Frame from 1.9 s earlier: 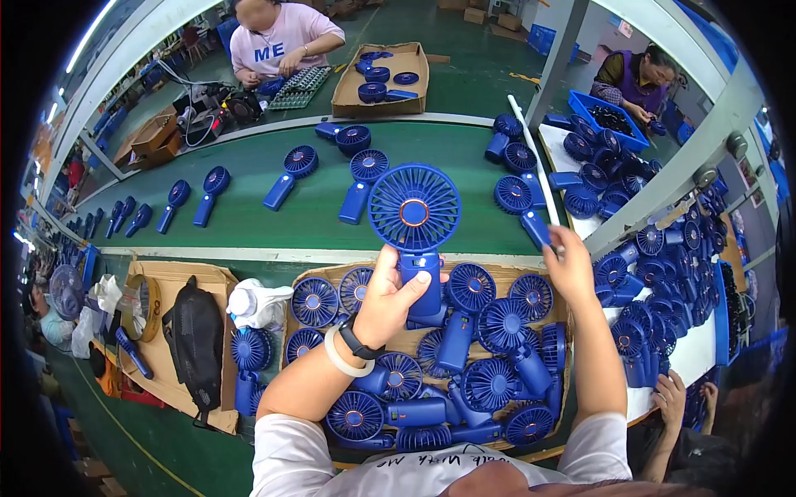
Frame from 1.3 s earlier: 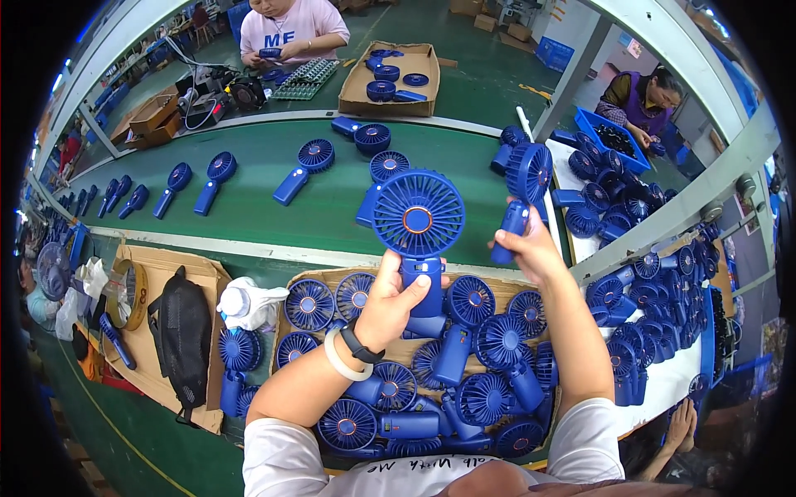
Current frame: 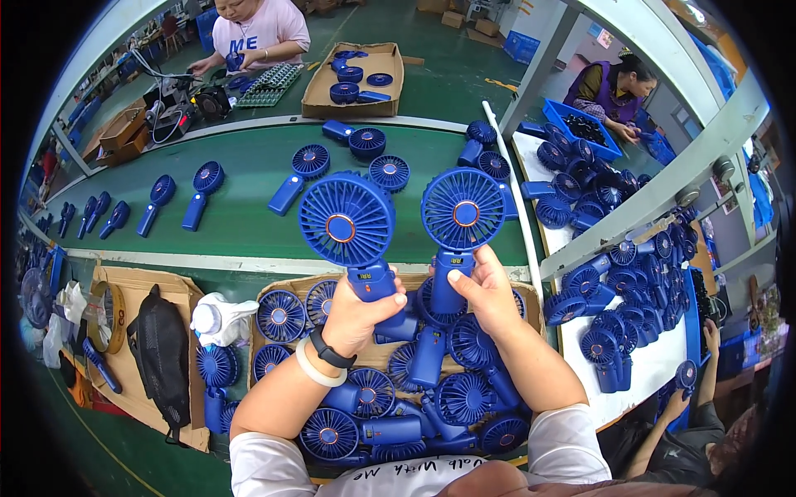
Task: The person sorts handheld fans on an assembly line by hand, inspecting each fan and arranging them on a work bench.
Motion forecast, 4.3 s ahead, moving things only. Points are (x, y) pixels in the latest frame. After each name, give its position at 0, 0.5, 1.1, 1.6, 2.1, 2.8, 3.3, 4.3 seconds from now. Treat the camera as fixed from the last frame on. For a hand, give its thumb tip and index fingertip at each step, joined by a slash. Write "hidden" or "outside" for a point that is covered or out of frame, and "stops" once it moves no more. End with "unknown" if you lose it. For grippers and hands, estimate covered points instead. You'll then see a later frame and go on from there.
blue handheld fan: (356, 244) (355, 237) (350, 251) (344, 250) (343, 252) (451, 227) (508, 275) hidden
blue handheld fan: (459, 234) (398, 225) (398, 238) (393, 238) (389, 237) (495, 235) (543, 289) hidden
blue handheld fan: (386, 178) (386, 178) (451, 190) (506, 216) (500, 214) (638, 385) (700, 463) hidden
blue handheld fan: (354, 432) (354, 432) (354, 432) (354, 432) (354, 432) (354, 432) (354, 432) (379, 430)
left hand: (403, 298)/(392, 271) (374, 301)/(400, 241) (375, 321)/(398, 249) (377, 317)/(393, 249) (388, 318)/(394, 243) (440, 402)/(419, 274) (383, 439)/(385, 369) (370, 454)/(376, 417)
right hand: (450, 273)/(451, 240) (404, 216)/(399, 195) (434, 242)/(446, 196) (465, 259)/(469, 223) (459, 257)/(470, 224) (555, 279)/(460, 236) (601, 324)/(512, 284) (457, 457)/(437, 416)

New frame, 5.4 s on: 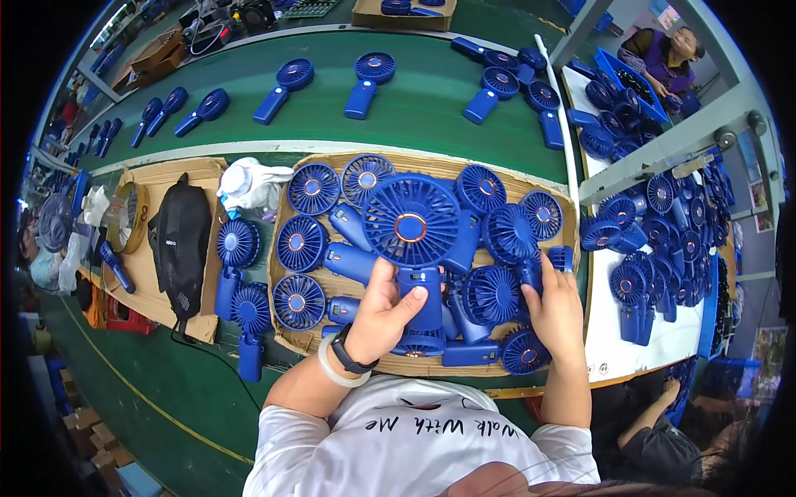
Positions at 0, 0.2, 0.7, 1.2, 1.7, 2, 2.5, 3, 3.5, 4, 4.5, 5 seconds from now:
blue handheld fan: (414, 246) (418, 245) (404, 213) (392, 187) (389, 190) (359, 207) (374, 205) (338, 207) (349, 207) (353, 205) (371, 204) (367, 206)
blue handheld fan: (517, 246) (536, 246) (541, 205) (498, 174) (477, 167) (471, 171) (436, 179) (377, 176) (391, 179) (394, 178) (411, 186) (406, 186)
blue handheld fan: (474, 209) (474, 209) (474, 209) (474, 209) hidden hidden hidden (481, 187) (490, 195) (487, 194) (489, 188) (490, 187)
left hand: (426, 289)/(417, 251) (427, 284)/(418, 244) (413, 258)/(404, 216) (409, 230)/(397, 191) (428, 254)/(396, 201) (421, 257)/(410, 230) (407, 266)/(418, 203) (385, 272)/(400, 209) (389, 274)/(398, 202) (389, 272)/(403, 206) (386, 277)/(413, 206) (388, 282)/(420, 218)
right hand: (530, 286)/(546, 254) (561, 276)/(537, 260) (558, 253)/(529, 223) (495, 218)/(491, 179) (471, 212)/(473, 169) (465, 212)/(466, 174) (458, 227)/(451, 191) (510, 244)/(511, 196) (484, 244)/(483, 207) (478, 232)/(481, 205) (478, 227)/(483, 199) (476, 229)/(482, 192)

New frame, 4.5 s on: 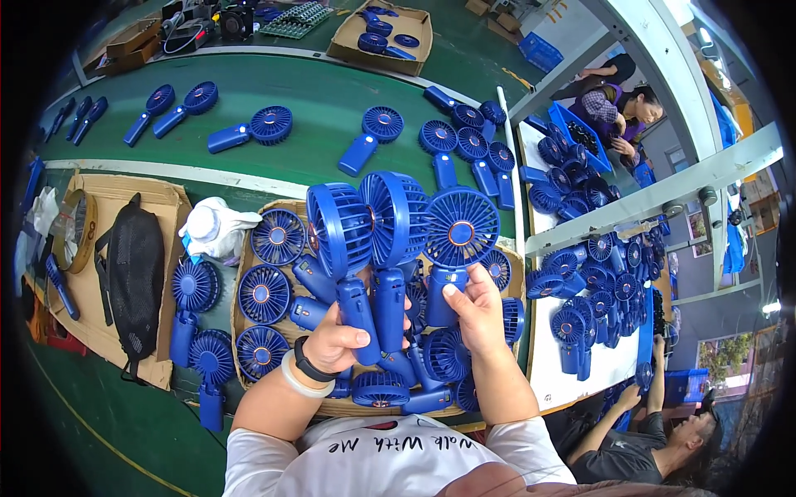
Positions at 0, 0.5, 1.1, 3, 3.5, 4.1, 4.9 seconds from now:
blue handheld fan: (347, 263) (343, 265) (481, 325) hidden hidden hidden hidden
blue handheld fan: (392, 251) (388, 251) (467, 275) hidden hidden hidden hidden
blue handheld fan: (456, 251) (457, 250) (440, 248) hidden hidden hidden hidden
blue handheld fan: (256, 129) (256, 129) (256, 129) (456, 147) (446, 163) (424, 149) (405, 138)
blue handheld fan: (373, 135) (373, 135) (373, 135) (373, 135) (373, 135) (398, 122) (601, 128)
left hand: (368, 338)/(386, 266) (370, 343)/(393, 279) (449, 365)/(418, 290) (414, 174)/(440, 180) (434, 208)/(429, 178) (423, 197)/(416, 168) (421, 199)/(407, 163)
right hand: (446, 287)/(450, 261) (443, 289)/(449, 254) (451, 373)/(432, 283) (551, 235)/(551, 223) (418, 183)/(428, 162) (354, 158)/(354, 149) (472, 198)/(469, 176)

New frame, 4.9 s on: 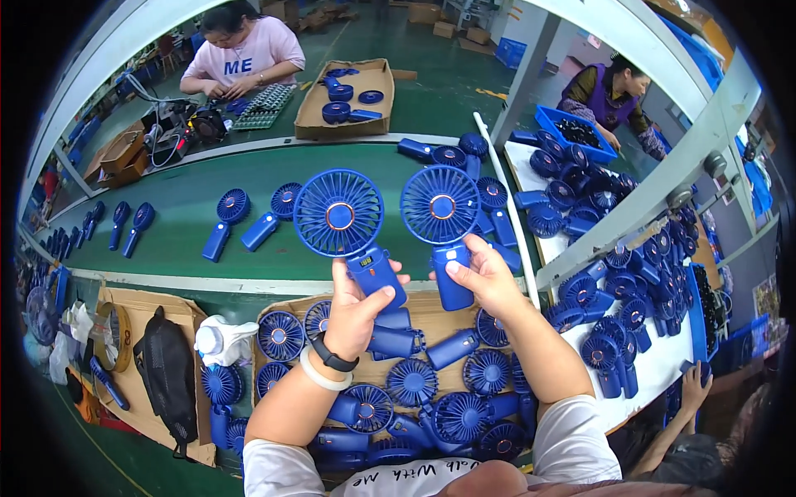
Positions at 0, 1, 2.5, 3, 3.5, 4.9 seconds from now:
blue handheld fan: (348, 236) (377, 258) (357, 261) (358, 268) (365, 276) hidden
blue handheld fan: (444, 230) (438, 235) (386, 238) (393, 242) (397, 247) hidden
blue handheld fan: (493, 248) (493, 248) (460, 234) (463, 236) (467, 232) (679, 256)
blue handheld fan: (276, 212) (276, 212) hidden hidden hidden (410, 205)
left hand: (390, 284)/(369, 251) (412, 315)/(405, 260) (383, 318)/(386, 253) (387, 324)/(393, 257) (402, 330)/(406, 268) (391, 239)/(377, 213)
right hand: (446, 266)/(442, 240) (433, 272)/(431, 246) (462, 272)/(458, 244) (460, 273)/(459, 243) (457, 267)/(459, 237) (682, 248)/(665, 251)

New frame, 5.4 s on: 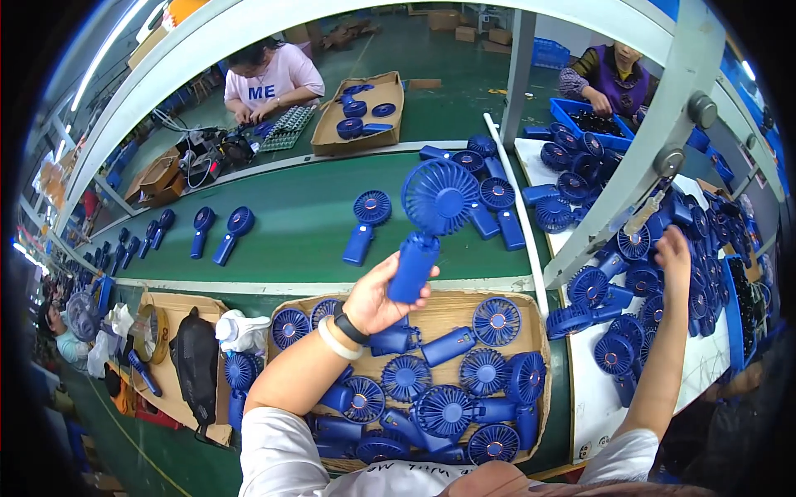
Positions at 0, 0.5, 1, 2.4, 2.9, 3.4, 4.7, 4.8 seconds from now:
blue handheld fan: (430, 221) (383, 241) (352, 242) (363, 246) (356, 247) (355, 251) (329, 256) (329, 255)
blue handheld fan: (367, 222) (367, 222) hidden (403, 221) (411, 225) (418, 226) (348, 230) (346, 230)
blue handheld fan: (478, 209) (478, 209) (478, 209) (478, 209) (478, 209) (478, 209) (414, 204) (413, 210)
left hand: (392, 253)/(426, 253) (374, 288)/(408, 265) (381, 278)/(369, 247) (378, 276)/(370, 248) (375, 276)/(366, 249) (387, 287)/(375, 268) (362, 288)/(370, 256) (360, 286)/(368, 255)
right hand: (663, 238)/(668, 226) (412, 332)/(413, 309) (423, 233)/(419, 240) (427, 258)/(429, 231) (425, 262)/(429, 231) (427, 264)/(429, 236) (471, 241)/(432, 236) (477, 254)/(428, 245)

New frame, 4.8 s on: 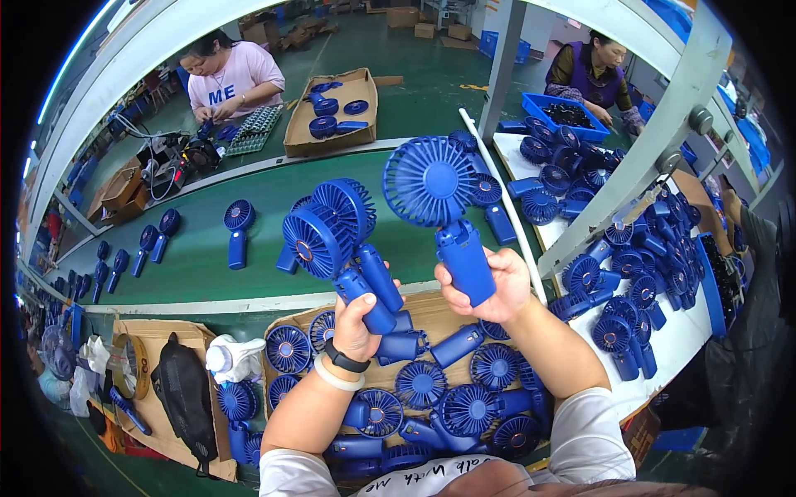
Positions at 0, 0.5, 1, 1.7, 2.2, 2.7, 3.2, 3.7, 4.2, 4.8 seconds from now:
blue handheld fan: (331, 263) (335, 262) (343, 267) (452, 295) (404, 251) (454, 282) hidden hidden hidden hidden
blue handheld fan: (356, 235) (362, 237) (374, 242) (415, 252) (437, 242) (496, 296) hidden hidden hidden hidden
blue handheld fan: (440, 210) (429, 237) (440, 240) (421, 213) (477, 258) (538, 315) (671, 265) hidden hidden hidden
blue handheld fan: (292, 241) (292, 241) (292, 241) (292, 241) (292, 241) (292, 241) (292, 241) (292, 241) (427, 226) (320, 332)
left hand: (372, 294)/(371, 260) (372, 295)/(374, 259) (375, 309)/(383, 263) (446, 345)/(403, 271) (429, 326)/(399, 256) (405, 311)/(397, 273) (396, 297)/(390, 276) (395, 250)/(371, 242) (386, 252)/(408, 244) (391, 320)/(382, 294)
right hand: (496, 251)/(444, 245) (439, 274)/(432, 245) (443, 274)/(440, 245) (421, 330)/(413, 275) (497, 252)/(415, 263) (535, 341)/(485, 313) (663, 255)/(657, 257) (651, 214)/(654, 207) (627, 321)/(625, 297) (456, 289)/(445, 272)

